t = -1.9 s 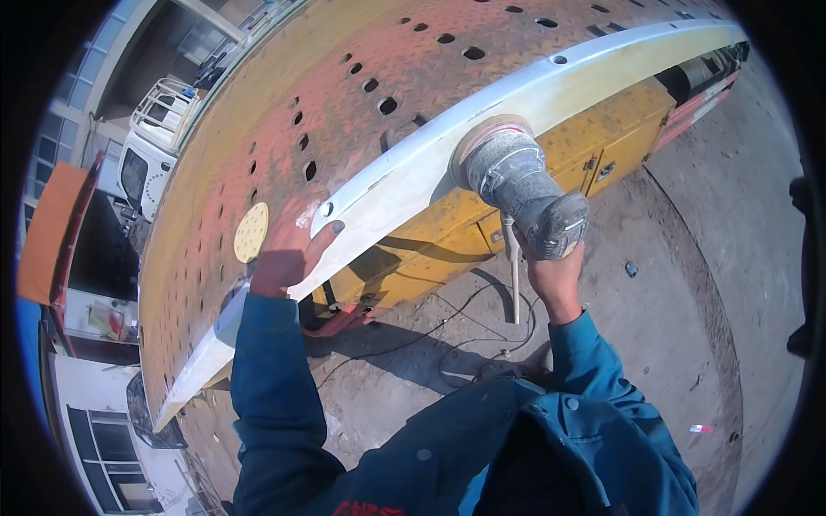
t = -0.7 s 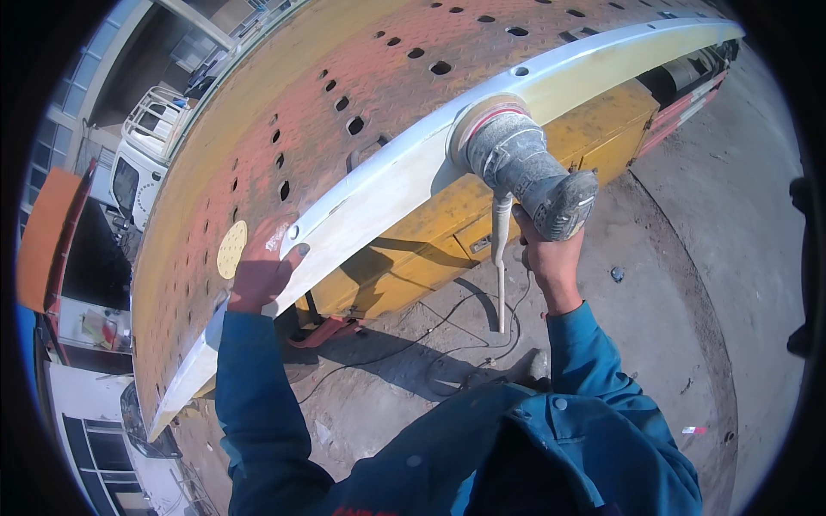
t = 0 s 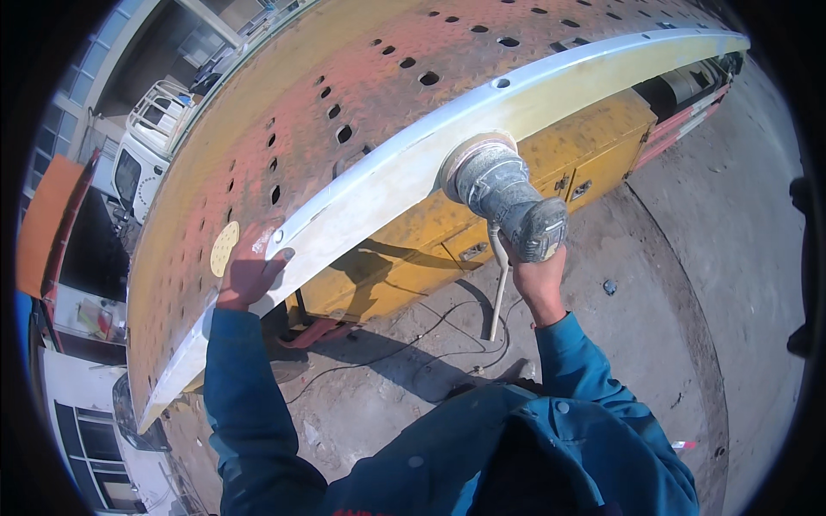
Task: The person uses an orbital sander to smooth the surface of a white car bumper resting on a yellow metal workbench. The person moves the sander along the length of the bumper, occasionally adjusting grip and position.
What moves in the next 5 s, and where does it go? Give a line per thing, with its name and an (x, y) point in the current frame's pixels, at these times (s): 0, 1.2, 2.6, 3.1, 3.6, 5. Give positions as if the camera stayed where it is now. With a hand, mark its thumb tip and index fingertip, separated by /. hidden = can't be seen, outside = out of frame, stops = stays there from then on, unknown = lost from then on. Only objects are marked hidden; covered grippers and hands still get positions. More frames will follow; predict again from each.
dusty grey orbital sander: (503, 193) (531, 171) (438, 234) (534, 192) (459, 230) (559, 148)
left hand: (287, 254)/(279, 225) (287, 258)/(280, 226) (282, 258)/(277, 228) (281, 259)/(275, 230) (279, 261)/(275, 230) (398, 175)/(362, 153)
right hand: (503, 235)/(516, 215) (520, 214)/(531, 205) (448, 283)/(456, 263) (517, 231)/(524, 230) (459, 279)/(469, 256) (557, 194)/(566, 174)

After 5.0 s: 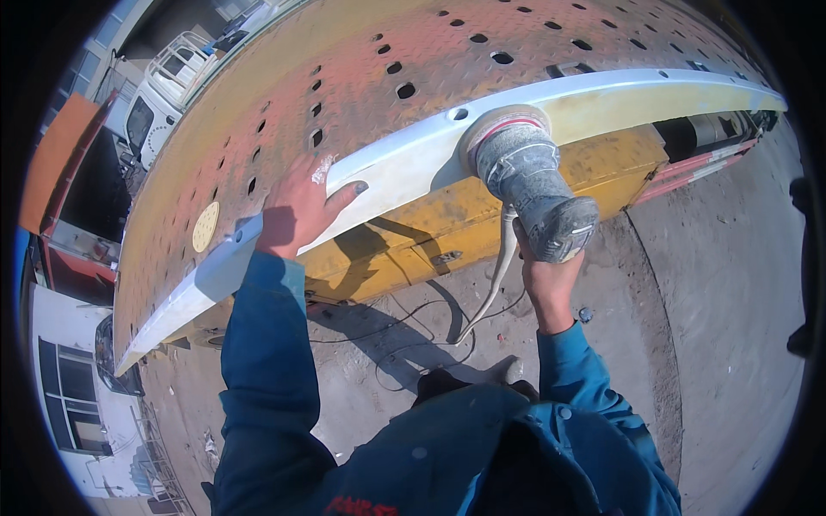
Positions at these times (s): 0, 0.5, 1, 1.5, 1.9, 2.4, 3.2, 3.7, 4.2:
dusty grey orbital sander: (529, 181) (528, 181) (520, 195) (494, 200) (491, 194) (500, 200) (559, 174) (589, 167) (591, 172)
right hand: (515, 229)/(532, 209) (524, 231)/(536, 212) (518, 241)/(531, 221) (498, 256)/(509, 233) (494, 252)/(514, 223) (504, 254)/(524, 219) (549, 223)/(564, 202) (577, 209)/(588, 197) (577, 210)/(584, 208)

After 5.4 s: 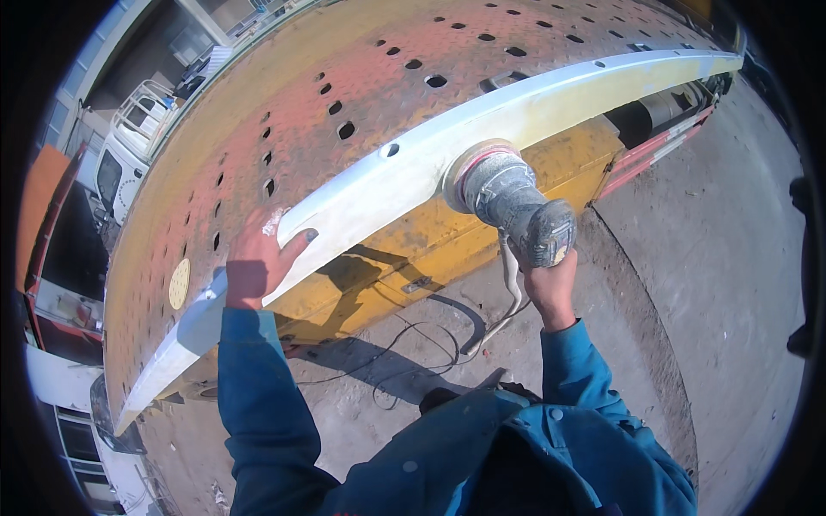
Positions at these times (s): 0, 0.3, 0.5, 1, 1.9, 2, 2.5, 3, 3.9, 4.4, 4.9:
dusty grey orbital sander: (511, 203) (493, 207) (472, 223) (506, 209) (459, 239) (465, 230) (475, 219) (456, 223) (448, 238) (472, 229) (481, 231)
right hand: (514, 244)/(521, 231) (487, 251)/(502, 232) (472, 267)/(488, 244) (497, 244)/(508, 237) (465, 280)/(471, 265) (468, 275)/(478, 257) (476, 266)/(483, 250) (459, 279)/(467, 256) (455, 285)/(465, 264) (472, 274)/(477, 262) (476, 274)/(495, 249)

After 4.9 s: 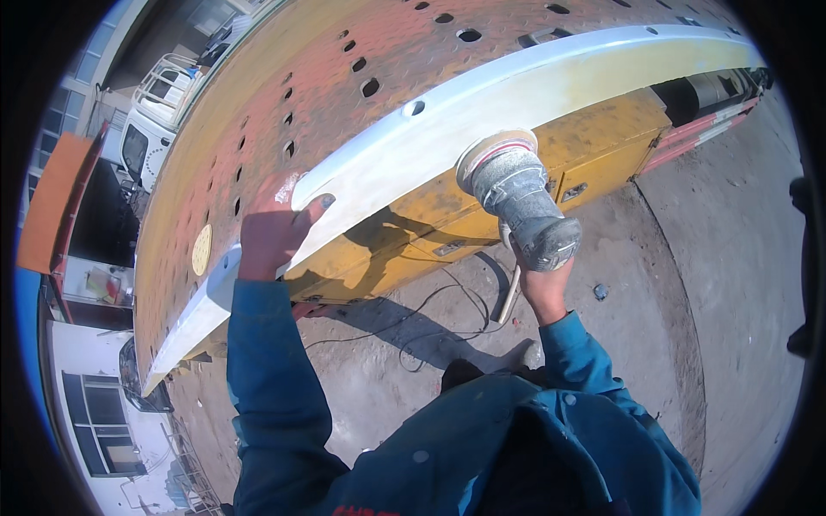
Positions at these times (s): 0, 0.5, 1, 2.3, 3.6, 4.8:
dusty grey orbital sander: (519, 197) (486, 210) (504, 193) (591, 128) (590, 143) (556, 174)
left hand: (327, 200)/(300, 175) (327, 200)/(300, 175) (330, 196)/(305, 172) (642, 221)/(593, 142) (654, 211)/(583, 166) (628, 233)/(543, 193)
right hand: (511, 243)/(534, 218) (484, 262)/(493, 238) (494, 239)/(511, 223) (596, 185)/(597, 167) (610, 221)/(600, 185) (577, 238)/(566, 188)

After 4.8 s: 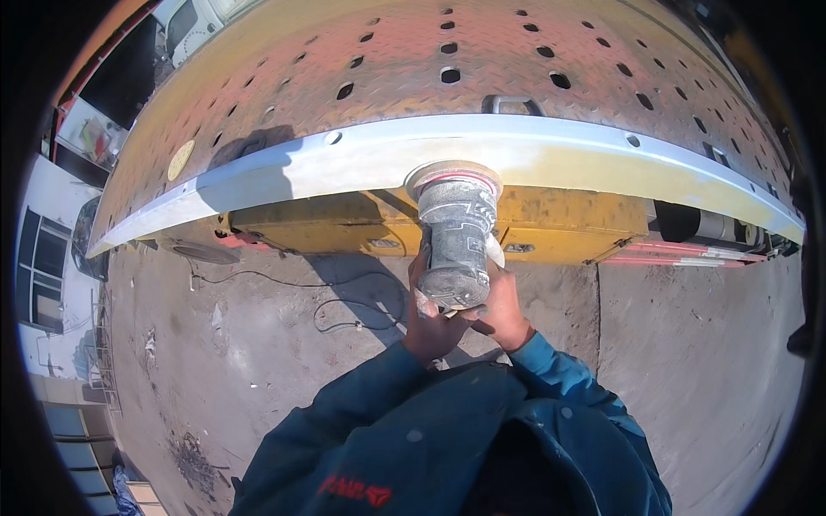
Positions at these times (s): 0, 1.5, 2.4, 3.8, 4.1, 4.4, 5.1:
dusty grey orbital sander: (456, 232) (416, 234) (544, 235) (570, 223) (508, 219) (548, 215) (638, 228)
left hand: (487, 314)/(432, 243) (451, 308)/(398, 253) (560, 314)/(525, 244) (587, 307)/(551, 230) (550, 309)/(481, 235) (579, 303)/(518, 233) (650, 306)/(632, 234)
right hand: (451, 293)/(465, 248) (427, 291)/(435, 256) (525, 294)/(536, 265) (539, 294)/(547, 261) (506, 289)/(515, 243) (540, 285)/(552, 240) (611, 289)/(614, 268)

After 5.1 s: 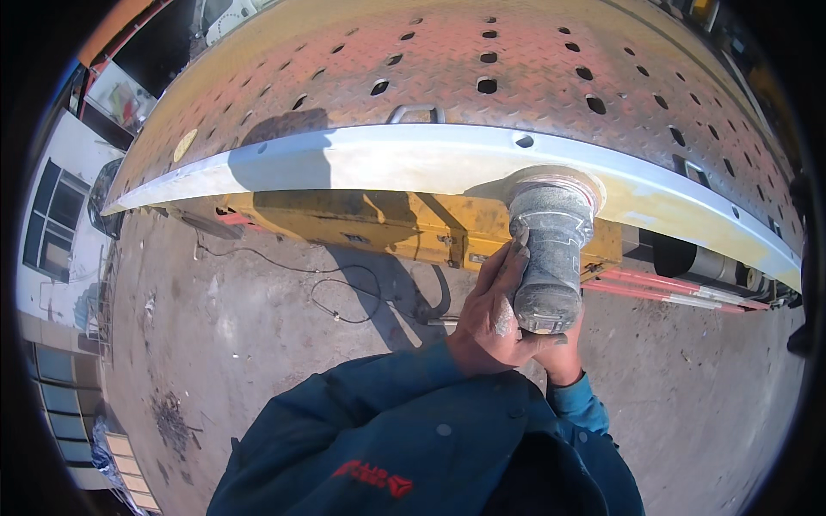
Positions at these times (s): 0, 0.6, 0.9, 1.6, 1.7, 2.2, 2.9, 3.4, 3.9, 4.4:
dusty grey orbital sander: (550, 245) (447, 229) (525, 239) (491, 239) (467, 236) (529, 241) (425, 226) (469, 241) (597, 259) (431, 237)
left hand: (556, 336)/(519, 249) (472, 329)/(417, 242) (538, 337)/(499, 252) (510, 333)/(458, 248) (492, 329)/(433, 248) (540, 337)/(495, 247) (455, 322)/(396, 240) (489, 333)/(444, 248) (597, 339)/(580, 261) (459, 322)/(407, 253)
right hand: (515, 310)/(524, 287) (436, 301)/(459, 260) (495, 308)/(513, 274) (468, 312)/(482, 276) (451, 313)/(466, 267) (495, 309)/(506, 281) (418, 300)/(445, 257) (459, 302)/(482, 274) (550, 314)/(563, 290) (428, 295)/(447, 263)

